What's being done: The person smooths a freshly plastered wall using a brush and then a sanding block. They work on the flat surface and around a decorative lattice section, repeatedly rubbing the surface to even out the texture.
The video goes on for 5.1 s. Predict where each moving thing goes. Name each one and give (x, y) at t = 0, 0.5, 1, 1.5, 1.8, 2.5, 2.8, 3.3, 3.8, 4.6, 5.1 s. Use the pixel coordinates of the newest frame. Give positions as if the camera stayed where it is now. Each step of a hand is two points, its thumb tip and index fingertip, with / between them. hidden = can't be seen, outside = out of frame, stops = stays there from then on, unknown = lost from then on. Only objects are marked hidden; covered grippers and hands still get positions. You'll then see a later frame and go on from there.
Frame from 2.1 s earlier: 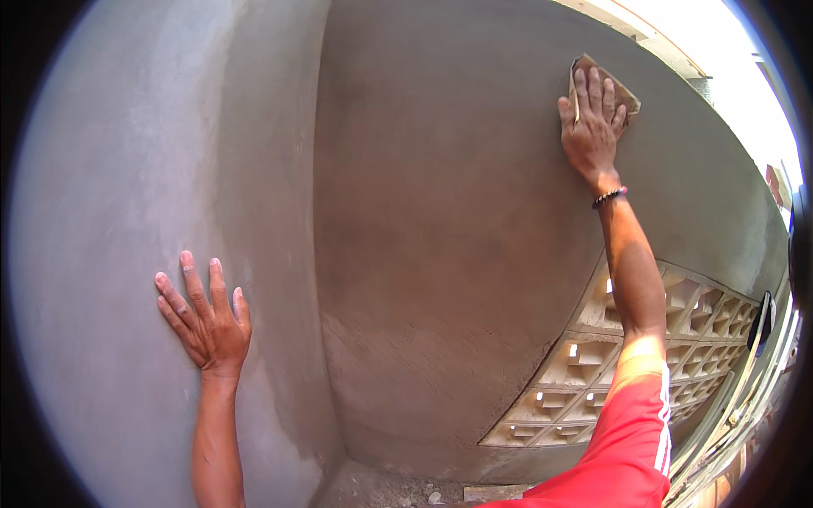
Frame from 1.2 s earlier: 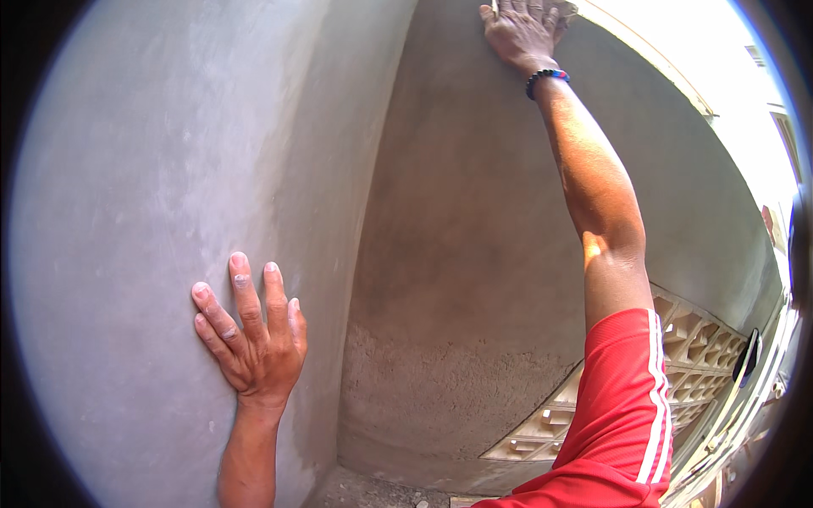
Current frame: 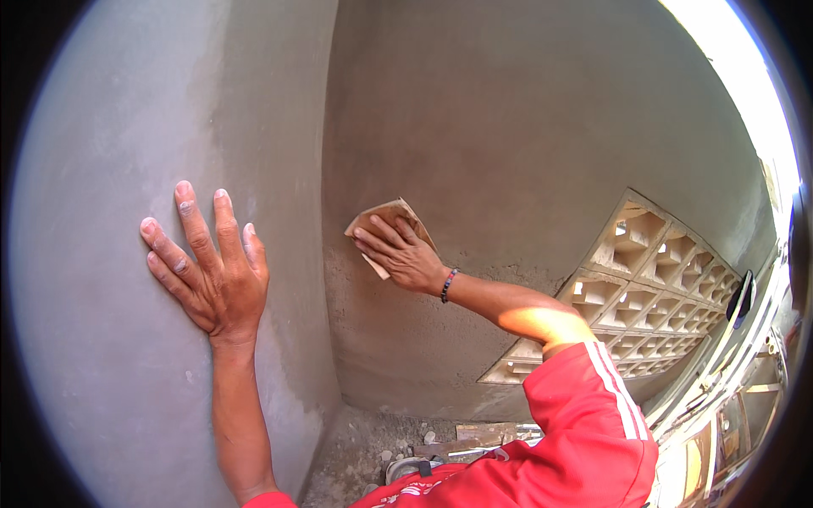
folded brown paper sanding pad: (389, 236) (513, 152) (603, 127) (556, 234) (526, 286) (655, 121) (729, 175) (674, 65) (648, 84) (739, 220) (638, 35)
left hand: (241, 229)/(221, 195) (221, 230)/(203, 198) (466, 194)/(449, 141) (479, 158)/(450, 113) (474, 153)/(448, 111) (496, 153)/(463, 104) (541, 134)/(505, 91) (574, 135)/(544, 86) unknown
right hand: (387, 253)/(361, 230) (489, 171)/(489, 136) (571, 142)/(583, 109) (607, 103)/(617, 69) (518, 297)/(509, 276) (628, 129)/(639, 103) (720, 143)/(729, 142) (664, 66)/(669, 45) (629, 90)/(640, 65) (738, 197)/(744, 203) (606, 42)/(615, 12)

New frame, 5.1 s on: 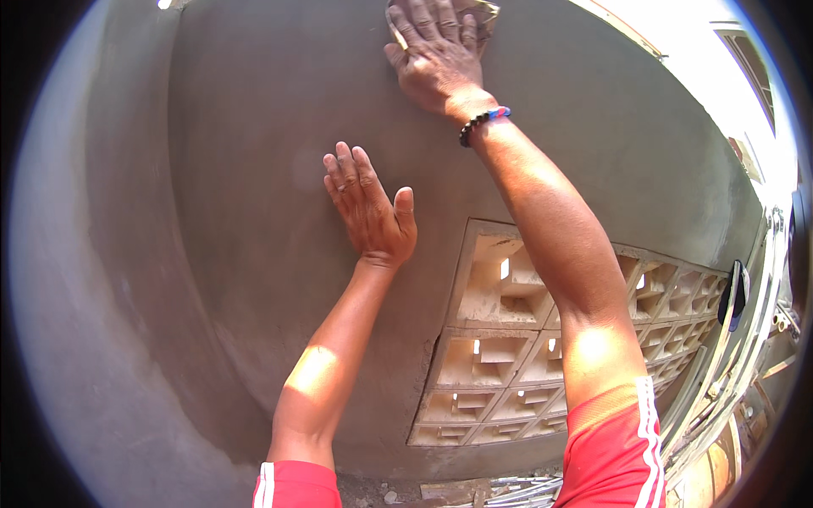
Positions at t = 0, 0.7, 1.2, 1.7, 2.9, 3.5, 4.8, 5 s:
folded brown paper sanding pad: (445, 19) (429, 114) (506, 146) (683, 196) (592, 216) (613, 125) (518, 152) (615, 175)
left hand: (412, 190)/(358, 147) (379, 210)/(330, 166) (379, 205)/(336, 160) (394, 172)/(343, 139) (385, 168)/(337, 131) (392, 166)/(347, 139) (377, 181)/(340, 147) (375, 179)/(342, 144)
right hand: (401, 50)/(403, 9) (424, 151)/(413, 111) (466, 165)/(482, 123) (658, 175)/(673, 161) (583, 243)/(570, 217) (581, 168)/(577, 129) (473, 187)/(480, 143) (575, 179)/(595, 149)

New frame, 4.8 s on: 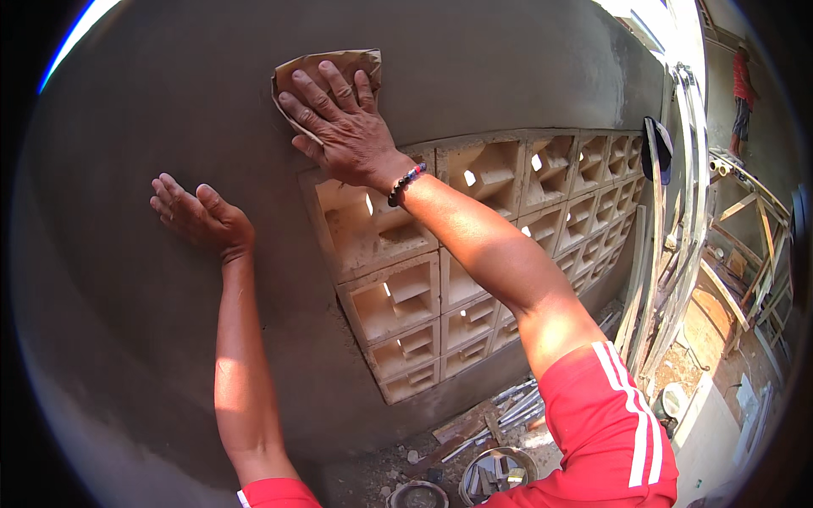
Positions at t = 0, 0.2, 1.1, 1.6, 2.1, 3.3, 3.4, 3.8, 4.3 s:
folded brown paper sanding pad: (327, 89) (451, 67) (511, 79) (468, 29) (566, 66) (621, 92) (591, 90) (621, 85) (627, 98)
left hand: (200, 186)/(163, 173) (198, 185)/(164, 169) (180, 187)/(152, 175) (176, 192)/(148, 179) (178, 193)/(149, 176) (164, 202)/(138, 184) (159, 207)/(135, 188) (161, 205)/(134, 188) (154, 205)/(129, 189)
right hand: (295, 143)/(284, 100) (405, 89)/(418, 51) (472, 78)/(495, 58) (431, 47)/(440, 13) (533, 63)/(545, 45) (602, 73)/(614, 76) (571, 81)/(582, 71) (609, 66)/(618, 68) (617, 77)/(627, 81)

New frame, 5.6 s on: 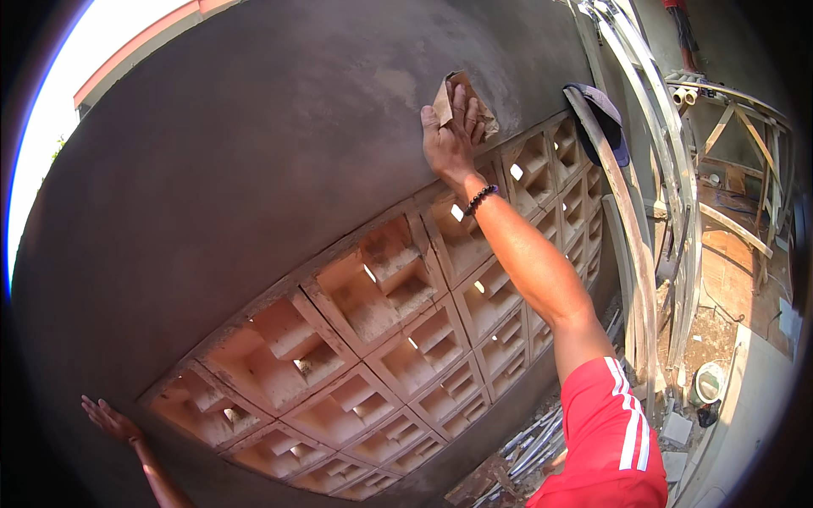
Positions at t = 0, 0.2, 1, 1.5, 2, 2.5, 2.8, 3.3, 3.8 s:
folded brown paper sanding pad: (464, 105) (510, 67) (446, 68) (279, 22) (339, 1) (178, 223) (152, 127) (403, 86) (203, 209)
right hand: (435, 103)/(463, 82) (475, 60)/(503, 55) (417, 93)/(421, 57) (226, 64)/(234, 17) (276, 10)/outside (193, 261)/(159, 235) (129, 187)/(124, 136) (343, 86)/(380, 57) (185, 255)/(181, 207)

